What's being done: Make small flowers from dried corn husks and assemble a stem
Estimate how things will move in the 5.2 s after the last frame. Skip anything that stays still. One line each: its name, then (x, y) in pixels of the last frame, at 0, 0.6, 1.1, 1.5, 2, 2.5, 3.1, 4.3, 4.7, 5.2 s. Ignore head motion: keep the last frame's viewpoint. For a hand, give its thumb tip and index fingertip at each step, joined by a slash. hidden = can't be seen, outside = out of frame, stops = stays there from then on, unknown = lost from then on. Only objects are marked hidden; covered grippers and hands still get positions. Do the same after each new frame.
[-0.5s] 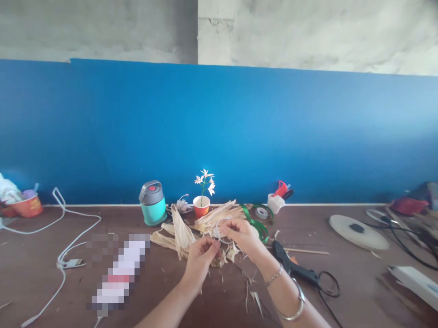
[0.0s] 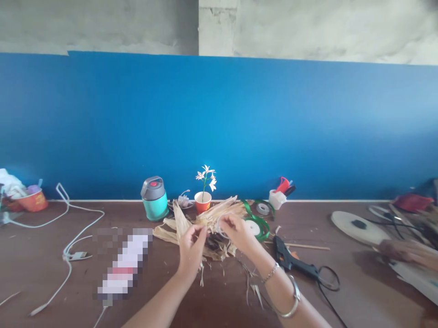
small corn husk flower: (205, 224) (199, 217) (205, 224) (211, 228) (211, 229) (212, 229) stops
right hand: (220, 226)/(218, 232) (205, 258)/(201, 260) (213, 229)/(217, 231) (215, 224)/(216, 225) (215, 225)/(215, 227) (215, 225)/(215, 226) (221, 220)/(219, 220) (218, 220)/(219, 226) (217, 220)/(219, 227) (219, 218)/(222, 224)

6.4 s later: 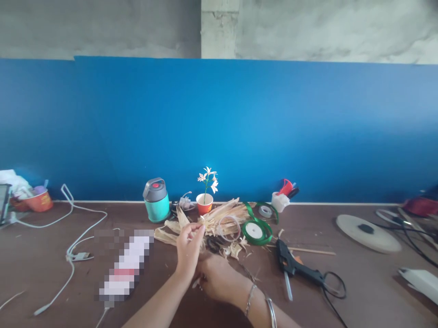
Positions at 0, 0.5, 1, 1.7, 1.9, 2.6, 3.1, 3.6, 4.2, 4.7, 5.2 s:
small corn husk flower: (205, 222) (205, 225) (212, 230) (213, 229) (213, 230) (213, 228) (210, 227) (215, 230) stops
left hand: (204, 226)/(202, 228) (204, 227)/(204, 228) (209, 232)/(210, 235) (209, 234)/(211, 237) (210, 233)/(211, 237) (207, 232)/(207, 235) (206, 232)/(206, 234) (211, 236)/(212, 239) (212, 235)/(214, 233) (214, 236)/(216, 236) (215, 237)/(217, 236)
right hand: (204, 281)/(192, 283) (215, 237)/(212, 238) (218, 228)/(216, 229) (219, 229)/(216, 230) (219, 229)/(216, 230) (221, 229)/(218, 229) (213, 268)/(208, 275) (225, 232)/(219, 226) (225, 231)/(219, 232) stops

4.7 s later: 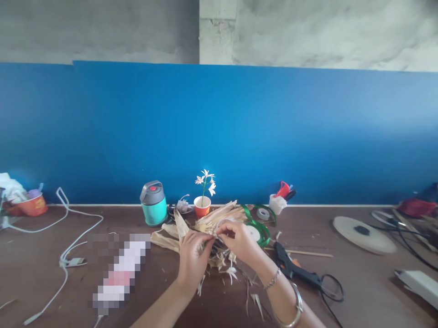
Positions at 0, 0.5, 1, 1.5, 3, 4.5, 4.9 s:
left hand: (212, 239)/(214, 239) (213, 240)/(215, 240) (212, 240)/(214, 238) (213, 241)/(214, 242) (210, 238)/(213, 235) (211, 240)/(213, 241) (217, 246)/(219, 249)
right hand: (221, 235)/(216, 236) (221, 235)/(216, 236) (220, 236)/(215, 236) (220, 235)/(216, 235) (221, 234)/(218, 232) (250, 213)/(246, 219) (290, 248)/(279, 246)

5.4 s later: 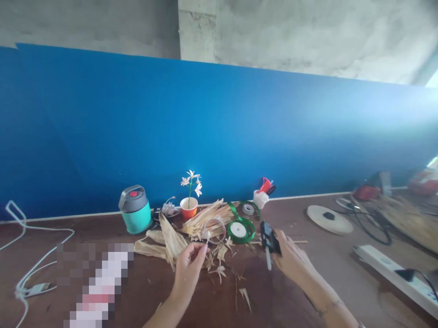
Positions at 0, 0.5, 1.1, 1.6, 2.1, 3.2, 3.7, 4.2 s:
black hot glue gun: (270, 240) (227, 254) (227, 254) (227, 254) (227, 254) (236, 247) (253, 240) hidden
small corn husk flower: (207, 237) (206, 239) (207, 240) (208, 240) (208, 239) (213, 248) (193, 231) hidden
left hand: (207, 246)/(208, 250) (204, 248)/(206, 253) (206, 249)/(208, 254) (205, 249)/(208, 254) (206, 249)/(208, 254) (207, 252)/(211, 256) (192, 237)/(194, 239) unknown
right hand: (276, 251)/(270, 236) (224, 257)/(227, 263) (224, 258)/(223, 263) (224, 259)/(223, 263) (224, 260)/(223, 264) (231, 253)/(231, 256) (262, 249)/(257, 245) (259, 249)/(253, 243)

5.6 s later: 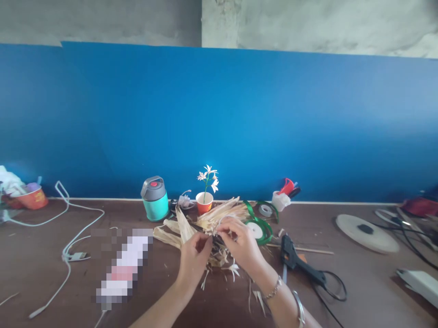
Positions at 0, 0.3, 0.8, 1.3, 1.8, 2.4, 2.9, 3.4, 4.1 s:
small corn husk flower: (214, 231) (214, 232) (213, 232) (214, 232) (214, 232) (216, 232) (216, 232) (198, 219) (191, 215)
left hand: (212, 238)/(213, 243) (212, 240)/(214, 245) (213, 241)/(215, 246) (212, 242)/(214, 247) (212, 243)/(214, 247) (215, 239)/(217, 244) (213, 240)/(213, 243) (199, 226)/(198, 228) (193, 221)/(193, 226)
right hand: (222, 232)/(216, 234) (221, 234)/(216, 236) (221, 235)/(216, 237) (220, 235)/(216, 237) (220, 235)/(215, 236) (221, 230)/(220, 233) (221, 227)/(222, 235) (208, 265)/(204, 269) (210, 257)/(207, 259)

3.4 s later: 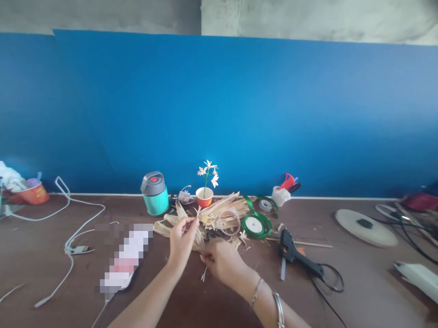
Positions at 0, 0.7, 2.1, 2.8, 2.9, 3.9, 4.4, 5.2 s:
small corn husk flower: (198, 213) (191, 209) (212, 225) (213, 227) (213, 227) (213, 226) stops
left hand: (199, 220)/(199, 223) (194, 216)/(193, 220) (211, 229)/(210, 235) (212, 231)/(211, 238) (212, 232)/(211, 238) (210, 233)/(212, 238) (209, 231)/(211, 233) (207, 230)/(206, 224)
right hand: (208, 258)/(205, 262) (210, 250)/(207, 252) (220, 226)/(214, 228) (219, 227)/(215, 230) (219, 227)/(215, 230) (220, 227)/(215, 229) (223, 227)/(217, 218) (219, 223)/(219, 226)

